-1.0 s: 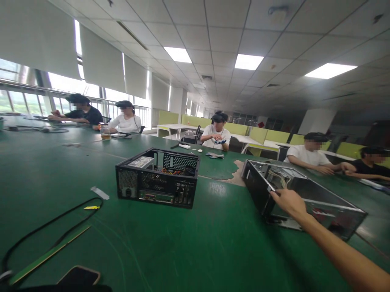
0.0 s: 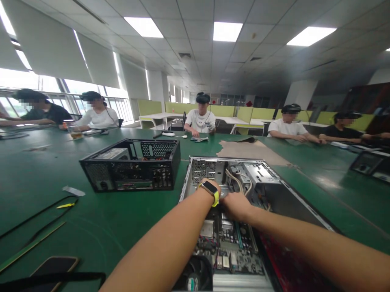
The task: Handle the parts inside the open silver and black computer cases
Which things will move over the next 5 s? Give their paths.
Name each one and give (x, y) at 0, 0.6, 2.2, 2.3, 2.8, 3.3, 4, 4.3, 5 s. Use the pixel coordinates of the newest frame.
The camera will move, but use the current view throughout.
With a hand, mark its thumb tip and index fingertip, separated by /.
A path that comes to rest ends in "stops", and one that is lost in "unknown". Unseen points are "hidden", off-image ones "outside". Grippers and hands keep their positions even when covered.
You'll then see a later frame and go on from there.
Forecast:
silver open computer case: (250, 227) (250, 227) (250, 227) (250, 227) (250, 227) (265, 221) (279, 163) (273, 156) (271, 155)
left hand: (214, 201)/(216, 196) (216, 200)/(216, 195) (216, 210)/(212, 201) (216, 210)/(212, 201) (219, 205)/(221, 179) (192, 238)/(191, 211) (166, 161)/(159, 158) (168, 164)/(159, 166) (254, 210)/(246, 209)
right hand: (226, 204)/(224, 205) (223, 204)/(224, 203) (224, 206)/(227, 206) (224, 206)/(226, 205) (224, 213)/(223, 207) (236, 280)/(225, 249) (262, 167)/(265, 161) (239, 154)/(244, 148) unknown

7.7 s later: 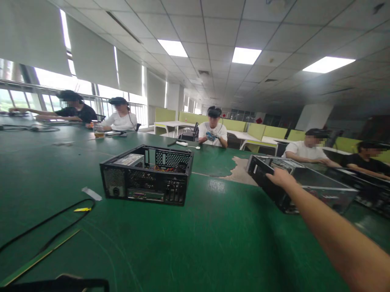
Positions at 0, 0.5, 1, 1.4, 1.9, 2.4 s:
silver open computer case: (300, 185) (302, 186) (335, 237) (290, 280) stops
green RAM stick: hidden hidden hidden (279, 255) (252, 253) hidden
right hand: (267, 174)/(273, 174) (285, 186)/(290, 188) (290, 238)/(296, 242) (296, 251)/(307, 265) (250, 254)/(250, 245) (254, 253)/(252, 247)

